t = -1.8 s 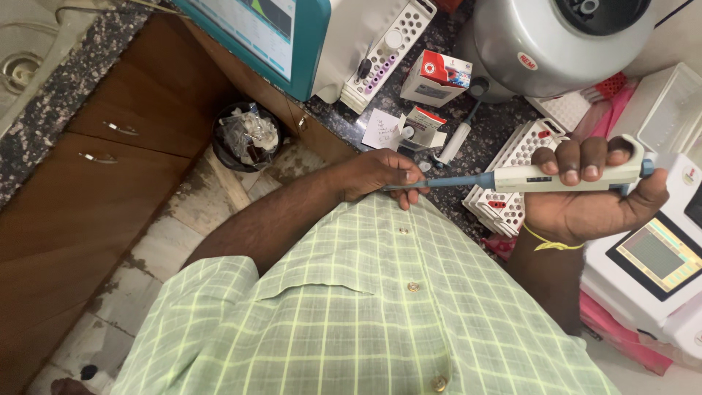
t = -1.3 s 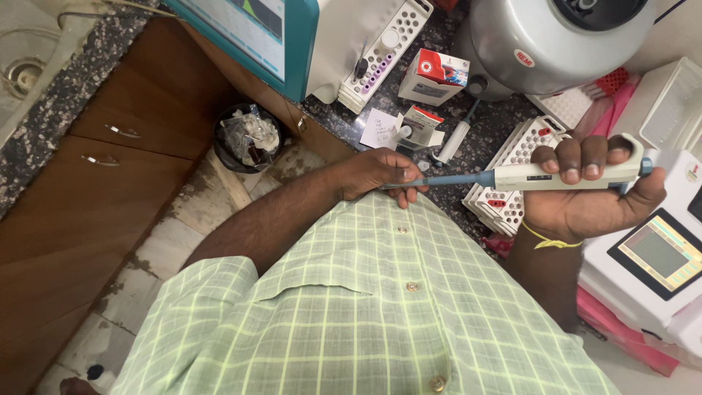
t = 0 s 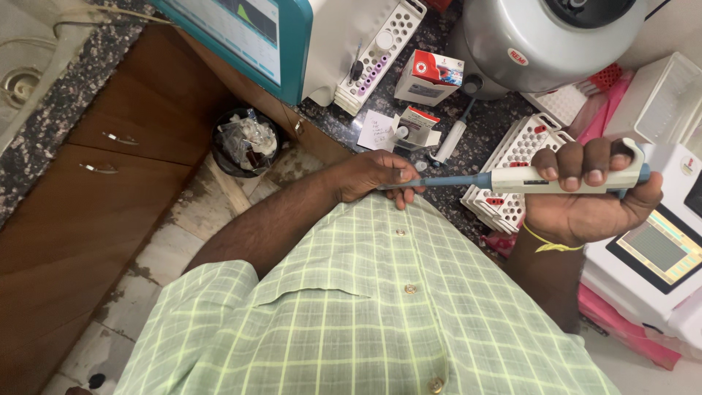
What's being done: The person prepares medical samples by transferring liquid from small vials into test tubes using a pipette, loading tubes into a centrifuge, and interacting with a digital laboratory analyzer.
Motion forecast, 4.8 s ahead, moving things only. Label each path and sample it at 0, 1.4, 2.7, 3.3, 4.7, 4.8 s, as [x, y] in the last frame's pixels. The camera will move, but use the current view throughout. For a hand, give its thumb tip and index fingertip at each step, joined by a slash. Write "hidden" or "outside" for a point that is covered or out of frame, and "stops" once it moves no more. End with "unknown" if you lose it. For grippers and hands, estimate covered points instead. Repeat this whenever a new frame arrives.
white and blue micropipette: [522, 180] [516, 190] [475, 202] [459, 178] [485, 167] [488, 178]
clear test tube: [394, 187] [402, 186] [199, 125] [261, 143] [352, 151] [373, 164]
left hand: [409, 171]/[418, 189] [410, 187]/[423, 179] [189, 134]/[202, 113] [272, 151]/[264, 136] [357, 155]/[353, 146] [373, 163]/[371, 156]
right hand: [661, 179]/[611, 182] [659, 217]/[597, 188] [474, 210]/[479, 190] [444, 211]/[434, 193] [460, 191]/[465, 179] [457, 191]/[461, 179]

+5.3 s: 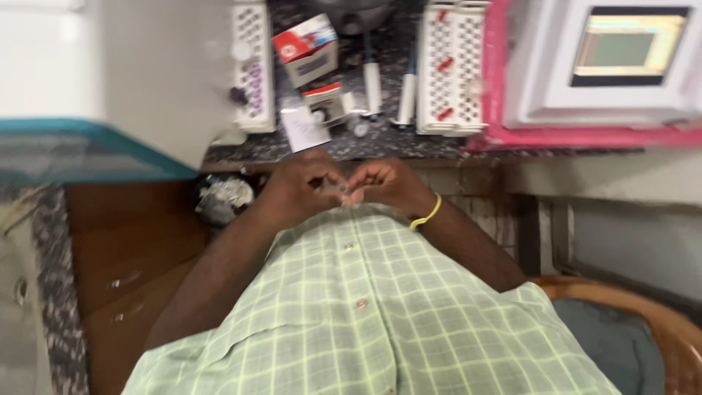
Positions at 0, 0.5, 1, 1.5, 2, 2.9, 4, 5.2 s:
clear test tube: [341, 190] [505, 159] outside outside outside outside [626, 157] [642, 142]
left hand: [345, 204]/[339, 187] [434, 185]/[417, 164] [397, 197]/[388, 194] [391, 191]/[382, 189] [386, 185]/[376, 183] [365, 159]/[355, 174] [364, 163]/[357, 172] [366, 162]/[362, 170]
right hand: [354, 199]/[350, 190] [489, 170]/[493, 152] outside outside outside outside [626, 153]/[635, 147] [648, 140]/[658, 131]

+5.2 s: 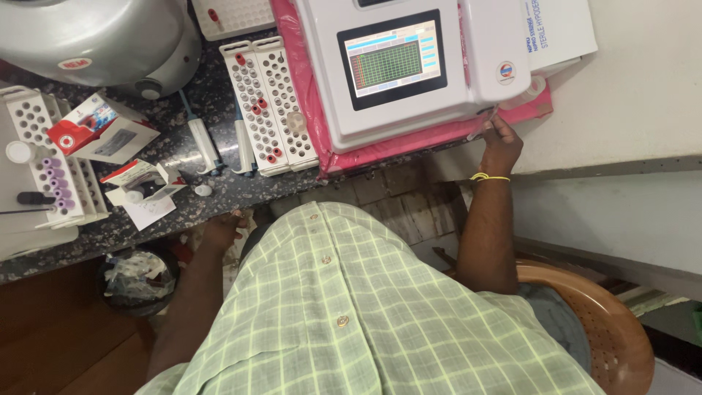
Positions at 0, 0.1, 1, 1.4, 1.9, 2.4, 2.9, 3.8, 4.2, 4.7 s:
clear test tube: [482, 126] [481, 126] [483, 128] [486, 127] [487, 127] [489, 127] [490, 127] [462, 157] [484, 117] [256, 77]
left hand: [240, 210]/[243, 217] [240, 211]/[244, 218] [242, 208]/[247, 216] [244, 209]/[247, 217] [245, 207]/[249, 215] [248, 207]/[251, 218] [249, 207]/[253, 218] [249, 206]/[253, 218] [230, 228]/[237, 229] [188, 284]/[200, 289]
right hand: [485, 124]/[492, 113] [486, 123]/[492, 112] [487, 124]/[495, 111] [489, 123]/[497, 110] [491, 122]/[498, 110] [492, 122]/[499, 110] [493, 122]/[501, 109] [469, 145]/[480, 135] [495, 118]/[507, 113] [261, 81]/[254, 66]

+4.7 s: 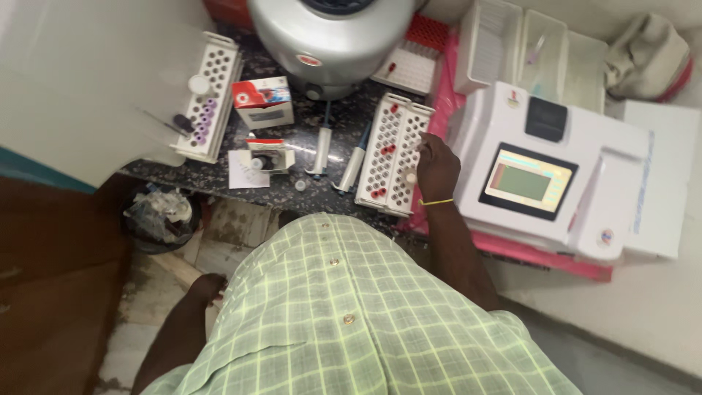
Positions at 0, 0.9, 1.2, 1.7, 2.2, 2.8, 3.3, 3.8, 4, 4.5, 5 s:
small vial with white neck: [301, 184] [301, 184] [301, 184] [301, 184] [301, 184] [291, 193] [288, 193] [286, 199] [290, 201] [303, 204] [303, 207]
small white vial cap: [257, 163] [257, 163] [257, 163] [257, 163] [257, 163] [249, 173] [261, 185] [270, 193] [278, 196] [291, 200] [302, 204]
left hand: [236, 268]/[239, 277] [228, 252]/[234, 257] [247, 258]/[252, 259] [249, 273]/[250, 282] [229, 231]/[225, 223] [252, 183]/[241, 166] [261, 188]/[251, 178] [271, 203]/[264, 185] [283, 207]/[271, 191] [285, 209]/[286, 195] [285, 212]/[288, 189]
right hand: [422, 147]/[425, 135] [405, 150]/[405, 144] [406, 147]/[409, 140] [368, 160]/[369, 155] [291, 201]/[287, 181] [287, 200]/[288, 188] [283, 203]/[283, 186] [279, 207]/[279, 191] [285, 210]/[282, 192] [294, 213]/[292, 197] [299, 216]/[296, 198]

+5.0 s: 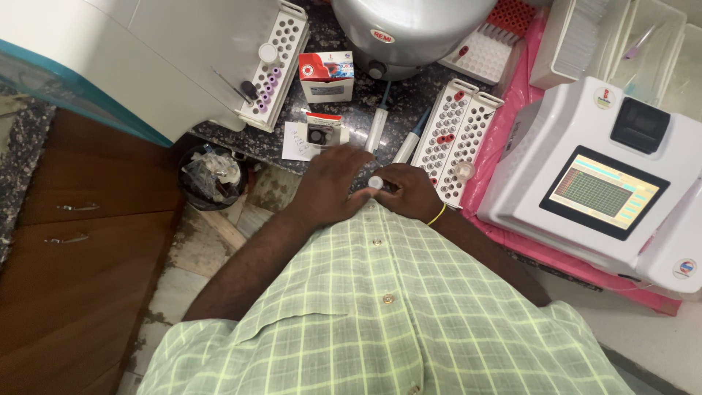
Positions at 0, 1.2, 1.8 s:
small vial with white neck: [376, 185] [331, 141] [335, 148]
small white vial cap: [375, 182] [333, 138] [336, 146]
left hand: [365, 189]/[374, 167] [326, 142]/[328, 130] [331, 144]/[335, 137]
right hand: [372, 194]/[372, 176] [359, 174]/[359, 166] [364, 171]/[363, 167]

